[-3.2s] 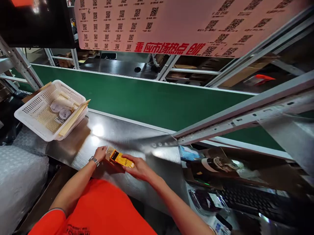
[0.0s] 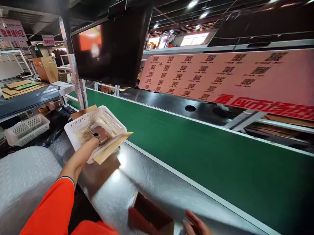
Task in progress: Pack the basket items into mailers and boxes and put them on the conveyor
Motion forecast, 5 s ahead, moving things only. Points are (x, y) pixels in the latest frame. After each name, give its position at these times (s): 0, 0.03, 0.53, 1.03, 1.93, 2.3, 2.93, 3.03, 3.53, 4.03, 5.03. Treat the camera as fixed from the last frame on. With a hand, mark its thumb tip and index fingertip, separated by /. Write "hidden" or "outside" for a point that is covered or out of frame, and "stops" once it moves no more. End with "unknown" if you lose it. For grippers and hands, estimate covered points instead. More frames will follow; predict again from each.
round white container: hidden hidden hidden hidden (100, 138) (94, 142) (113, 148) (118, 154) (152, 184) (163, 207) (163, 220)
clear bubble pouch: hidden hidden (103, 131) (94, 134) (82, 132) (84, 134) (101, 136) (104, 137) (135, 166) (151, 195) (159, 209)

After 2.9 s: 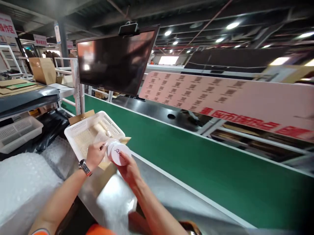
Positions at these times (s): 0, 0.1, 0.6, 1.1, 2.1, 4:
round white container: (119, 153) (124, 159) (156, 187) (165, 210) (165, 222) hidden
clear bubble pouch: (102, 141) (107, 142) (144, 174) (158, 202) (162, 213) hidden
left hand: (107, 145)/(108, 147) (112, 147)/(114, 150) (150, 185)/(149, 185) (167, 212)/(168, 216) (169, 213)/(161, 217) (165, 227)/(164, 219)
right hand: (119, 150)/(117, 147) (121, 155)/(123, 152) (148, 184)/(156, 176) (156, 207)/(163, 193) (167, 212)/(165, 214) (167, 226)/(160, 219)

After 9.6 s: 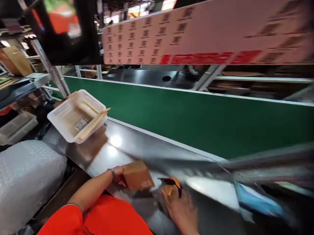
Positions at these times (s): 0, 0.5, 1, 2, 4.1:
small brown cardboard box: (137, 176) (129, 162) stops
white shipping label: (81, 124) (81, 124) (82, 122) (129, 153) (136, 169)
left hand: (130, 159)/(127, 170) (96, 127)/(98, 131) (79, 128)/(78, 124) (131, 162)/(128, 160) (129, 163)/(133, 164)
right hand: (160, 187)/(168, 181) (128, 173)/(135, 161) (134, 170)/(144, 167) (133, 163)/(131, 167) unknown

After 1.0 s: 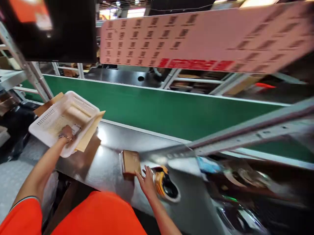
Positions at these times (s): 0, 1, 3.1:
white shipping label: (75, 129) (137, 158) (143, 172)
left hand: (73, 137)/(70, 132) (141, 169)/(135, 166) (134, 167)/(138, 167)
right hand: (137, 172)/(143, 166) (145, 170)/(140, 173) unknown

